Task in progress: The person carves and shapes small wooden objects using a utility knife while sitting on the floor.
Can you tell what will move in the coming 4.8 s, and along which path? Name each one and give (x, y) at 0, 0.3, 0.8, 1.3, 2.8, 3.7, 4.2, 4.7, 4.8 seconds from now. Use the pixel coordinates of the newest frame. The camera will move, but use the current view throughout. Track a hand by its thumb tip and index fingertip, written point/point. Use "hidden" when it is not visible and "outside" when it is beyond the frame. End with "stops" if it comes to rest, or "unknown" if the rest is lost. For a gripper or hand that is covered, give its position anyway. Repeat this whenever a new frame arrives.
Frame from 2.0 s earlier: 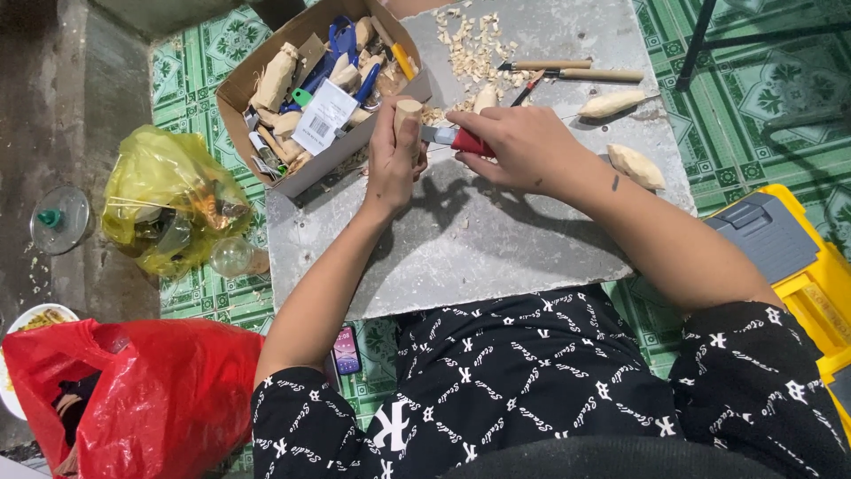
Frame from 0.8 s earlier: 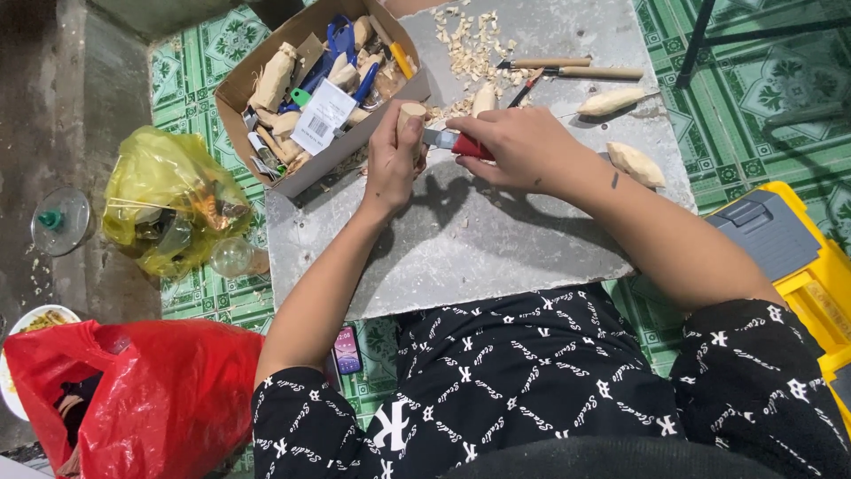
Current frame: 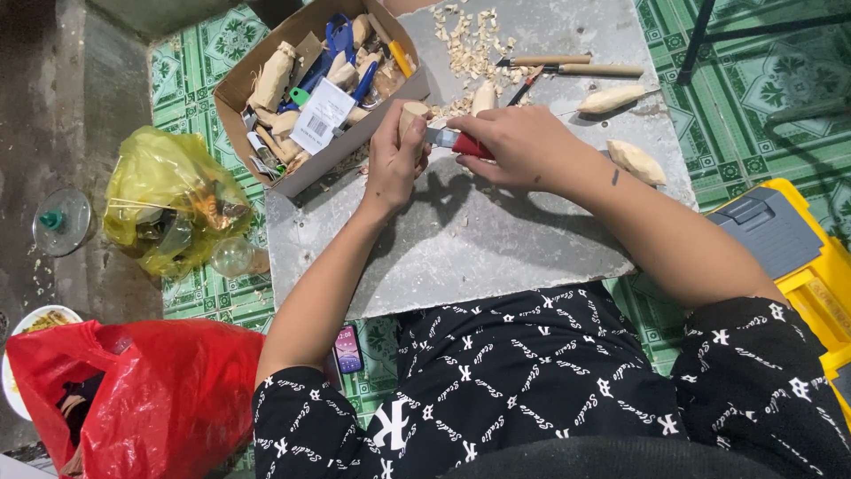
small carved wooden piece: (412, 117) (414, 117) (419, 119) (421, 122) (426, 131) stops
left hand: (419, 114)/(431, 118) (422, 114)/(431, 120) (427, 116)/(434, 122) (434, 120)/(437, 123) (451, 142)/(443, 122) stops

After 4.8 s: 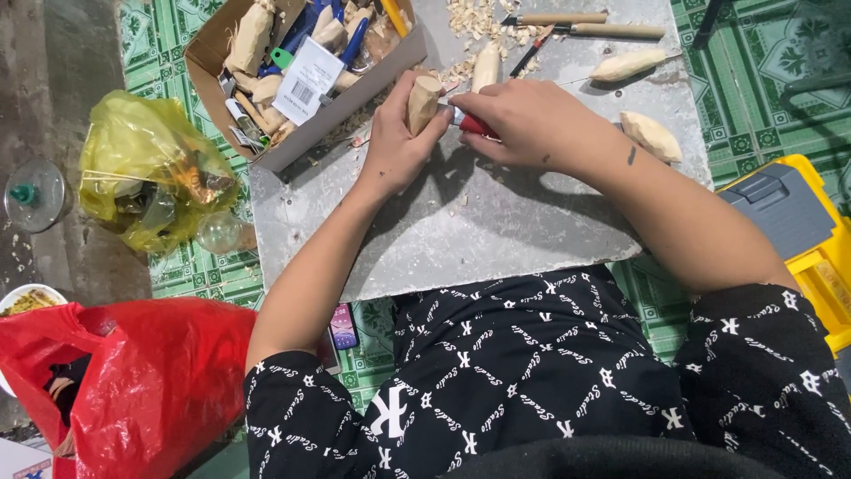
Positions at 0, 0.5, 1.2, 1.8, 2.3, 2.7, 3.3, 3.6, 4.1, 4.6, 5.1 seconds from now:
left hand: (446, 116)/(440, 86) (445, 108)/(438, 91) (447, 115)/(427, 77) (452, 130)/(435, 83) (457, 130)/(441, 88) (465, 129)/(440, 94) (462, 118)/(435, 94) (462, 121)/(435, 99) (435, 100)/(432, 99) (422, 87)/(427, 118) (430, 90)/(430, 116)
right hand: (472, 136)/(466, 106) (472, 134)/(461, 103) (471, 132)/(453, 93) (468, 128)/(453, 81) (469, 133)/(449, 85) (457, 129)/(449, 68) (465, 118)/(454, 55) (466, 119)/(454, 58) (466, 127)/(452, 67) (466, 135)/(454, 93) (467, 137)/(457, 99)

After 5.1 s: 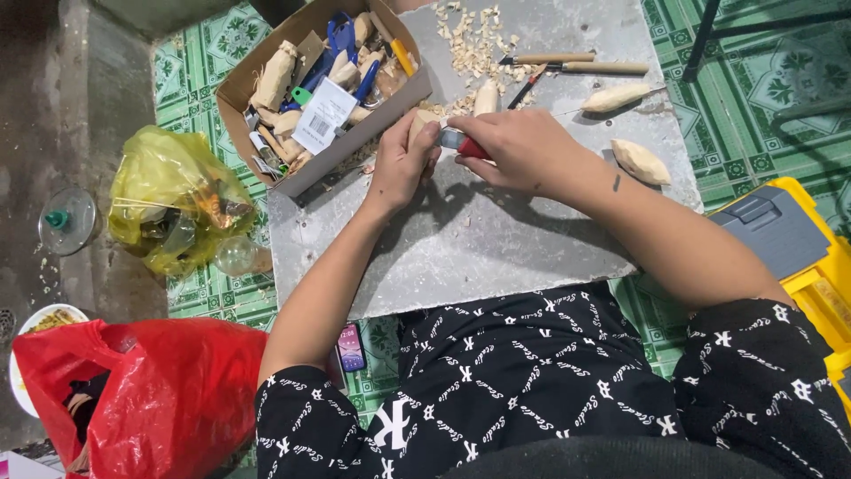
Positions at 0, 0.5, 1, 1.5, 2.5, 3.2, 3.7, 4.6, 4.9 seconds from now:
small carved wooden piece: (423, 124) (424, 125) (426, 126) (428, 128) (433, 135) (435, 139) (438, 141) stops
red utility knife: (472, 148) (472, 148) (475, 150) (474, 152) (477, 156) (478, 160) stops
left hand: (433, 118)/(434, 142) (435, 119)/(437, 140) (437, 124)/(443, 139) (439, 126)/(443, 143) (455, 137)/(446, 156) (462, 144)/(450, 157) stops
right hand: (468, 160)/(458, 126) (478, 161)/(456, 126) (482, 161)/(459, 131) (482, 162)/(458, 133) (482, 163)/(468, 143) (484, 165)/(477, 148) (490, 165)/(479, 147) (487, 166)/(479, 150) (485, 167)/(482, 153)

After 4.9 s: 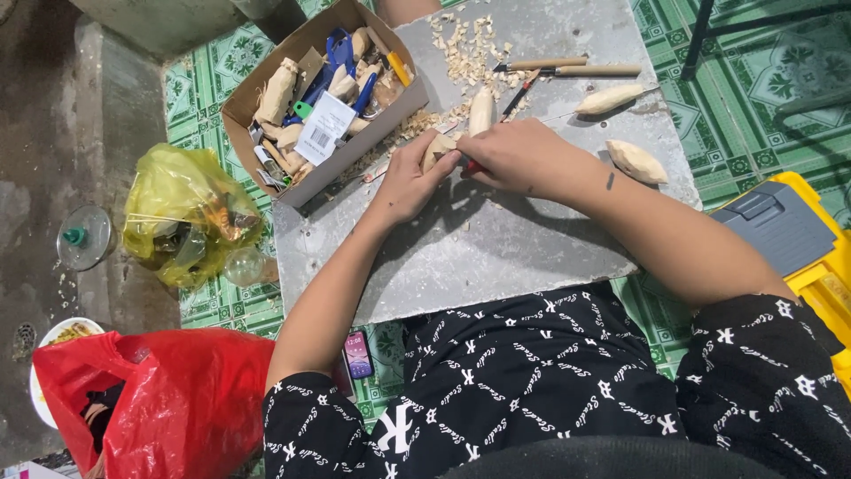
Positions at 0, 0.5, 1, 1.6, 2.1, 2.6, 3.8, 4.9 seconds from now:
small carved wooden piece: (439, 149) (439, 149) (440, 151) (442, 153) (444, 155) (446, 155) (449, 159) (450, 163)
red utility knife: (475, 168) (477, 170) (476, 175) (478, 176) (479, 177) (481, 179) stops
left hand: (461, 151)/(447, 162) (462, 152)/(450, 160) (460, 152)/(449, 161) (463, 157)/(449, 162) (463, 159)/(451, 162) (464, 163)/(452, 165) (467, 166)/(452, 168) (466, 170)/(453, 172)
right hand: (484, 170)/(480, 157) (484, 174)/(481, 159) (484, 182)/(490, 174) (485, 179)/(491, 174) (486, 179)/(491, 173) (486, 181)/(490, 175) (487, 187)/(492, 177) (486, 192)/(495, 179)

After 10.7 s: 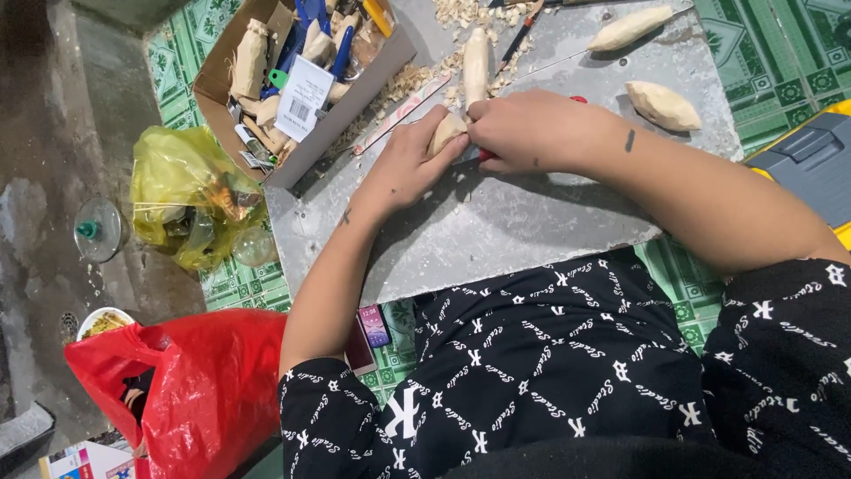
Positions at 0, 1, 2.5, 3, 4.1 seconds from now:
small carved wooden piece: (447, 130) (447, 133) (446, 134) (445, 131) (420, 105)
red utility knife: (488, 154) (488, 155) (486, 154) (486, 152) (475, 113)
left hand: (463, 140)/(449, 134) (464, 143)/(449, 137) (463, 158)/(454, 132) (471, 164)/(452, 138) (469, 122)/(431, 112)
right hand: (491, 159)/(499, 144) (493, 160)/(498, 143) (490, 159)/(497, 143) (488, 154)/(496, 136) (482, 127)/(477, 111)

